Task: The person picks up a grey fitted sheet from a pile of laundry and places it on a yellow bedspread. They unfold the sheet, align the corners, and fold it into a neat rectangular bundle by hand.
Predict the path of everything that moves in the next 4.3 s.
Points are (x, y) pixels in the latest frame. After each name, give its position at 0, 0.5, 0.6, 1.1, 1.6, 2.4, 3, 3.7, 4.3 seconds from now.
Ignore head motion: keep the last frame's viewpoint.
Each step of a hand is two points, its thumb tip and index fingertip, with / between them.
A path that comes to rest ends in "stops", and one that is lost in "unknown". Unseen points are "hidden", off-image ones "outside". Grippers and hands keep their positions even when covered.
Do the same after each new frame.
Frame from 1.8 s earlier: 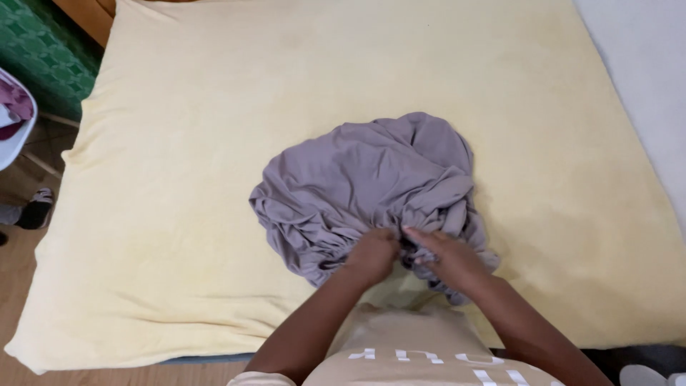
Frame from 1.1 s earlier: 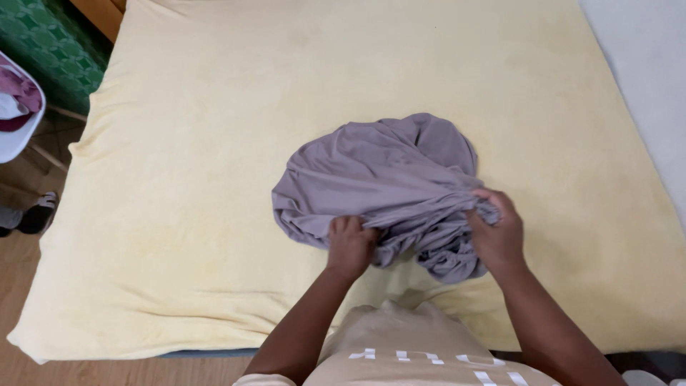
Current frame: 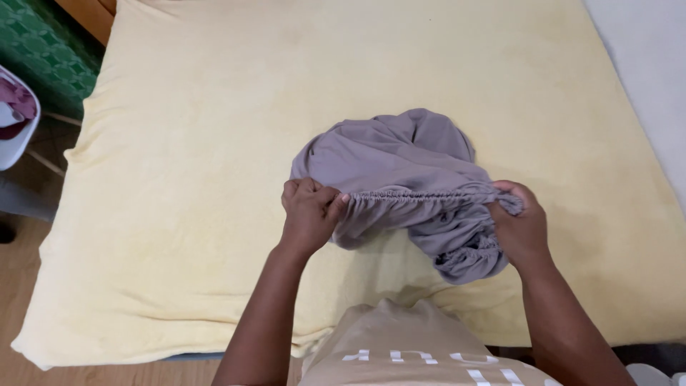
grey fitted sheet: (399, 184) (373, 168) (370, 173) (385, 183) (384, 194) (385, 196) (385, 190) (407, 192) (424, 200)
left hand: (344, 199)/(336, 197) (209, 134)/(244, 124) (194, 149)/(224, 144) (382, 245)/(372, 235) (433, 251)/(434, 243) (433, 267)/(432, 267) (402, 266)/(415, 259) (396, 261)/(413, 250) (397, 238)/(406, 231)
right hand: (488, 200)/(491, 189) (517, 109)/(543, 90) (554, 127)/(577, 116) (485, 196)/(483, 195) (458, 220)/(456, 212) (446, 248)/(445, 243) (426, 274)/(420, 249) (540, 275)/(536, 268) (567, 287)/(563, 286)

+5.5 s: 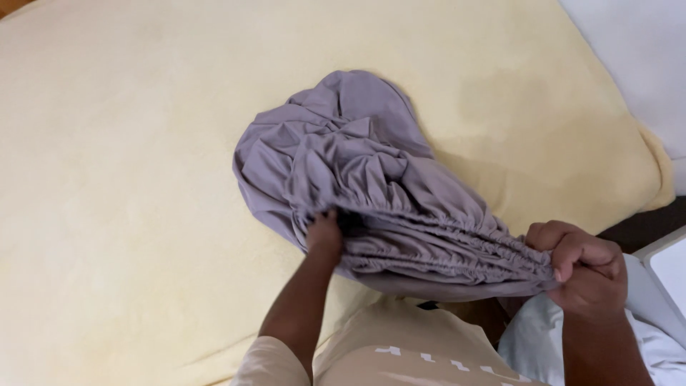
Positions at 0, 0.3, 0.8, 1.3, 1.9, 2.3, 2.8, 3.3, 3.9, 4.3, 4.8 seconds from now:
grey fitted sheet: (370, 193) (383, 195) (389, 195) (388, 187) (416, 107) (401, 77) (356, 119) (352, 140) (348, 140) (353, 145) (352, 146)
left hand: (332, 222)/(334, 209) (313, 215)/(309, 194) (317, 207)/(298, 202) (337, 198)/(331, 186) (97, 4)/outside (139, 127)/(125, 105) (292, 242)/(270, 225) (347, 219)/(351, 213) (364, 202)/(357, 186) (352, 197)/(350, 189) (373, 230)/(379, 214)
right hand: (555, 284)/(567, 279) (580, 253)/(584, 256) (583, 255)/(594, 257) (610, 251)/(621, 256) outside outside (473, 193)/(462, 187) (478, 209)/(468, 206) (484, 219)/(478, 219) (500, 212)/(496, 210) (491, 214)/(486, 215)

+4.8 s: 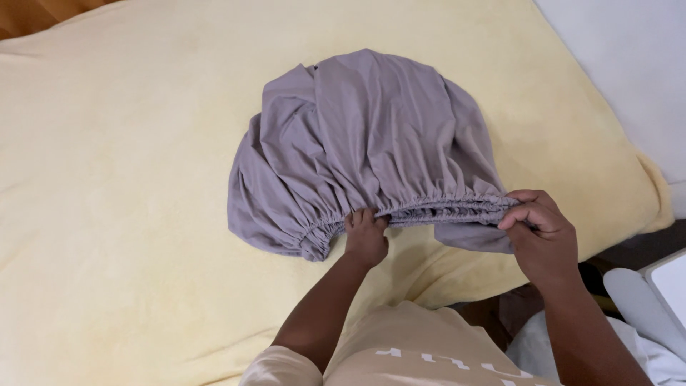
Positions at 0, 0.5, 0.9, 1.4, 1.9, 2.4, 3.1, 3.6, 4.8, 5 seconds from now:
grey fitted sheet: (364, 150) (374, 150) (379, 149) (374, 141) (422, 167) (384, 147) (399, 165) (399, 162) stops
left hand: (381, 237)/(389, 220) (347, 165)/(336, 151) (354, 189)/(365, 164) (377, 188)/(375, 185) (426, 136)/(466, 100) (435, 163)/(456, 120) (329, 133)/(332, 106) (370, 149)/(361, 126) (387, 160)/(377, 135) (391, 159)/(381, 135)
right hand: (509, 225)/(505, 226) (518, 228)/(506, 228) (458, 260)/(446, 257) (466, 257)/(455, 258) (457, 210)/(448, 195) (423, 236)/(427, 219) (462, 236)/(450, 220) (451, 243)/(444, 210) (418, 239)/(428, 239) (404, 250)/(411, 243)

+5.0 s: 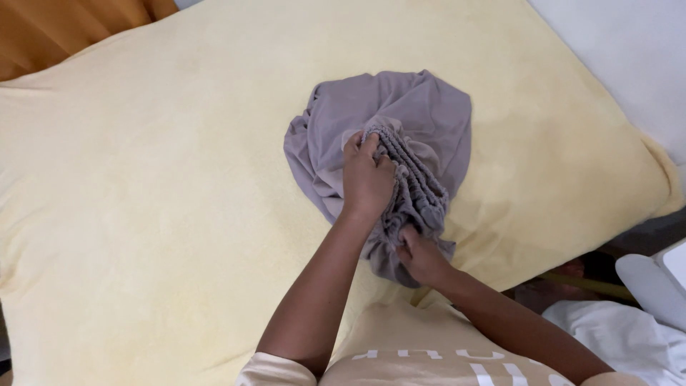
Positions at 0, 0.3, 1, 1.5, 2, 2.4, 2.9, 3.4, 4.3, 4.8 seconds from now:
grey fitted sheet: (388, 159) (391, 159) (388, 156) (384, 157) (384, 166) (380, 159) (382, 160) (380, 159) (375, 162) (372, 162)
left hand: (383, 156)/(373, 134) (370, 154)/(358, 133) (366, 161)/(361, 135) (367, 172)/(374, 142) (302, 175)/(308, 162) (314, 190)/(329, 177) (375, 219)/(361, 171) (381, 235)/(381, 201) (385, 223)/(385, 211) (393, 217)/(395, 212)
right hand: (399, 247)/(405, 239) (412, 260)/(417, 251) (412, 265)/(412, 249) (413, 242)/(407, 228) (457, 220)/(456, 205) (449, 225)/(444, 198) (438, 232)/(441, 216) (442, 235)/(440, 220) (428, 257)/(441, 202) (416, 241)/(427, 198)

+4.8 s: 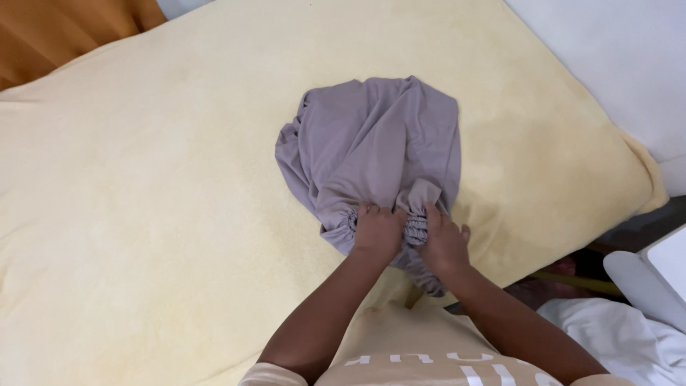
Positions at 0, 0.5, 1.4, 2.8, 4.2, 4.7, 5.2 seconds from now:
grey fitted sheet: (373, 169) (385, 164) outside (422, 33) (382, 208) (404, 224) (409, 237)
left hand: (396, 224)/(397, 219) (383, 239)/(390, 224) outside (354, 121)/(376, 93) (439, 336)/(423, 316) (483, 351)/(450, 315) (448, 337)/(444, 336)
right hand: (419, 248)/(429, 204) (441, 244)/(429, 220) outside (490, 123)/(483, 96) (498, 258)/(492, 257) (485, 231)/(492, 229) (498, 209)/(492, 208)

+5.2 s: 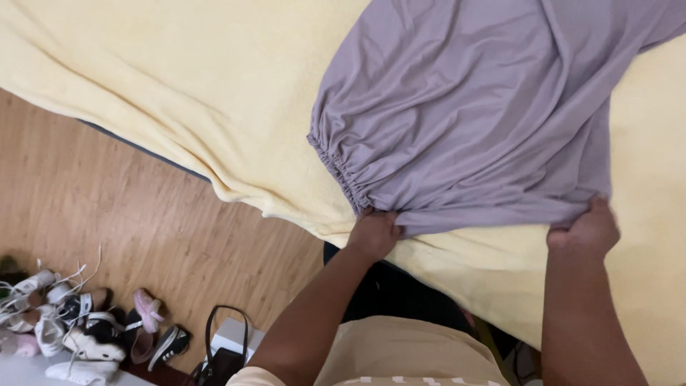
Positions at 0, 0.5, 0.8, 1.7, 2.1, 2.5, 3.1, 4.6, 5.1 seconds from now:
grey fitted sheet: (477, 118) (484, 92) (489, 64) (497, 40) (515, 19) (569, 1) outside outside outside
left hand: (396, 225)/(395, 220) (394, 171)/(385, 171) (388, 166)/(380, 178) (382, 178)/(354, 178) (424, 161)/(401, 155) (514, 98)/(524, 61) (481, 13)/outside (547, 16)/outside (402, 74)/(393, 80)
right hand: (596, 195)/(590, 188) (548, 101)/(586, 71) (448, 127)/(452, 101) (453, 120)/(455, 94) (454, 126)/(445, 103) (498, 157)/(499, 131) (576, 139)/(580, 116) (546, 76)/(572, 53) (600, 92)/(642, 66)

